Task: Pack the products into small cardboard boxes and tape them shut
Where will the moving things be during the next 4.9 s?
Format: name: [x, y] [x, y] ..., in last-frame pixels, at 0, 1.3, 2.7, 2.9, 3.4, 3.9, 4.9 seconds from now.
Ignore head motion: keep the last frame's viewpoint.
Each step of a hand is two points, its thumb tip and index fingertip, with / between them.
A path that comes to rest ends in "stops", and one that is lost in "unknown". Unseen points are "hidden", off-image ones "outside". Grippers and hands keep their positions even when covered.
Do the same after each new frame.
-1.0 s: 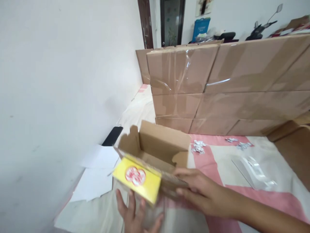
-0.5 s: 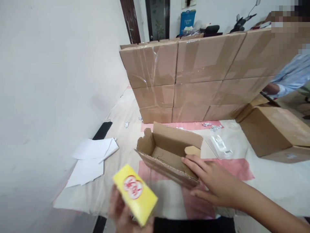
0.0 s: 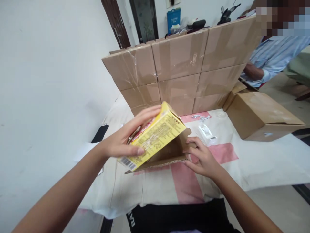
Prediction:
small long cardboard box: [165, 153] [156, 139] [152, 139] [152, 138] [154, 140] [156, 139] [149, 143]
right hand: [184, 159]/[183, 154] [179, 147]/[185, 136] [173, 138]/[171, 132] stops

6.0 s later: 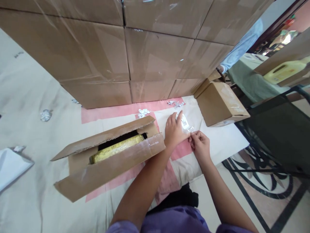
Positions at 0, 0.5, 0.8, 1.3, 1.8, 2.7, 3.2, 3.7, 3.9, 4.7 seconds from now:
small long cardboard box: [114, 159] [114, 159] [114, 159] [114, 159] [124, 149] [122, 147] [112, 147] [101, 154] stops
clear tape strip: [187, 126] [192, 127] [195, 126] [169, 134] [131, 146] [129, 140] [120, 139] stops
clump of small white labels: [143, 113] [143, 113] [143, 113] [143, 113] [143, 113] [143, 113] [143, 116] [165, 116] [173, 114] [163, 112]
left hand: [189, 131]/[182, 112] [197, 134]/[195, 124] [201, 135]/[199, 137] [208, 154]/[200, 160] [124, 148]/[114, 148] [116, 135]/[110, 130] [98, 135]/[94, 130] [190, 130]/[191, 129] [179, 113]/[177, 112] [166, 113]/[164, 114]
right hand: [192, 133]/[196, 142] [195, 137]/[196, 137] [196, 136]/[196, 136] [172, 150]/[170, 125] [147, 145]/[152, 116] [148, 146]/[145, 124] [148, 113]/[147, 111] [174, 117]/[176, 112] [172, 115]/[175, 113] [168, 114]/[167, 114]

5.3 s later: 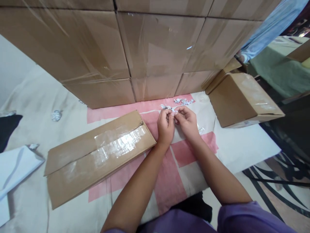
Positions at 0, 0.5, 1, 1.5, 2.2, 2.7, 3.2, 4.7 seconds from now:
clump of small white labels: [170, 110] [164, 109] [165, 110] [167, 110] [172, 106] [167, 109] [167, 108] [170, 108]
right hand: [174, 113]/[176, 112] [175, 111]/[174, 115] [176, 109]/[178, 115] [177, 108]/[178, 115] [174, 111]/[178, 104] [174, 114]/[174, 109] [174, 114]/[173, 111] [176, 113]/[176, 112]

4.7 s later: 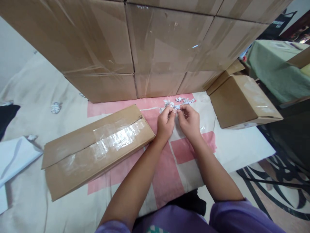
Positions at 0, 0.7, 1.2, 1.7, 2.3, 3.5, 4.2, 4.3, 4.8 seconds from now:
clump of small white labels: [172, 106] [171, 107] [169, 107] [168, 108] [170, 107] [175, 108] [184, 107] [183, 97] [171, 113]
left hand: [176, 110]/[175, 116] [173, 110]/[171, 116] [172, 110]/[171, 117] [172, 111]/[171, 118] [172, 111]/[171, 117] [177, 112]/[174, 119] [167, 108]/[166, 115] [166, 107]/[166, 114] [164, 107]/[164, 105]
right hand: [178, 111]/[178, 110] [176, 111]/[176, 110] [175, 114]/[173, 108] [176, 112]/[174, 111] [178, 111]/[178, 113] [182, 109]/[179, 111] [190, 104]/[188, 105] [187, 105]/[184, 103] [175, 109]/[174, 115]

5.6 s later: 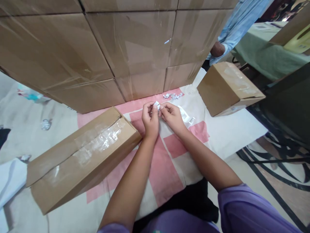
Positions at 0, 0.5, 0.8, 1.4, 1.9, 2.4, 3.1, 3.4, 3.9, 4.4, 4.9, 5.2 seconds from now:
small long cardboard box: [83, 159] [83, 159] [83, 159] [83, 159] [83, 159] [83, 159] [83, 159] [83, 159] [83, 159] [83, 159] [107, 153] [105, 152]
clump of small white labels: [159, 109] [154, 109] [157, 105] [157, 120] [158, 118] [153, 99] [153, 103] [152, 99] stops
small white label sticker: [156, 104] [147, 106] [142, 107] [143, 105] [141, 105] [141, 105] [138, 104] [138, 103] [159, 106] [151, 118] [143, 131] [142, 137]
left hand: [156, 105]/[155, 104] [146, 105]/[147, 106] [141, 107]/[143, 108] [142, 105]/[146, 109] [140, 105]/[144, 109] [140, 105]/[143, 109] [137, 102]/[141, 107] [137, 101]/[142, 108] [161, 105]/[159, 109] [174, 102]/[170, 102] [122, 123]/[119, 133] [123, 124]/[118, 134]
right hand: [159, 105]/[160, 112] [159, 108]/[155, 109] [158, 108]/[158, 112] [158, 110]/[160, 109] [158, 106]/[159, 116] [158, 109]/[156, 102] [158, 111]/[154, 108] [156, 111]/[153, 103] [161, 106]/[160, 106] [160, 107]/[159, 108] [142, 132]/[141, 132] [143, 137]/[142, 140]

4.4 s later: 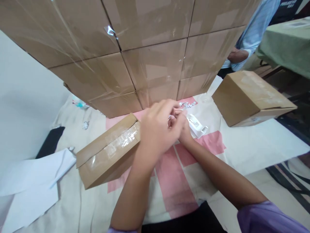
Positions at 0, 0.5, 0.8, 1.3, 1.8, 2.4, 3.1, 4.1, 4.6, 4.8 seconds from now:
small long cardboard box: [110, 151] [126, 152] [125, 151] [125, 151] [125, 150] [124, 151] [124, 149] [199, 129] outside hidden
small white label sticker: [164, 125] [156, 136] [154, 142] [154, 147] [153, 147] [152, 149] [153, 148] hidden hidden hidden
left hand: [183, 113]/[179, 112] [139, 128]/[136, 136] [140, 129]/[136, 137] [139, 129]/[136, 136] [139, 128]/[136, 136] [139, 129]/[136, 136] [139, 129]/[136, 136] [183, 215]/[188, 222] [195, 184]/[191, 182] [196, 182]/[191, 182]
right hand: [171, 116]/[171, 117] [155, 137]/[154, 137] [155, 141]/[154, 144] [155, 147]/[155, 149] [155, 152]/[158, 153] [153, 151]/[153, 149] [154, 152]/[156, 151] [237, 187]/[275, 134] [294, 198]/outside unknown

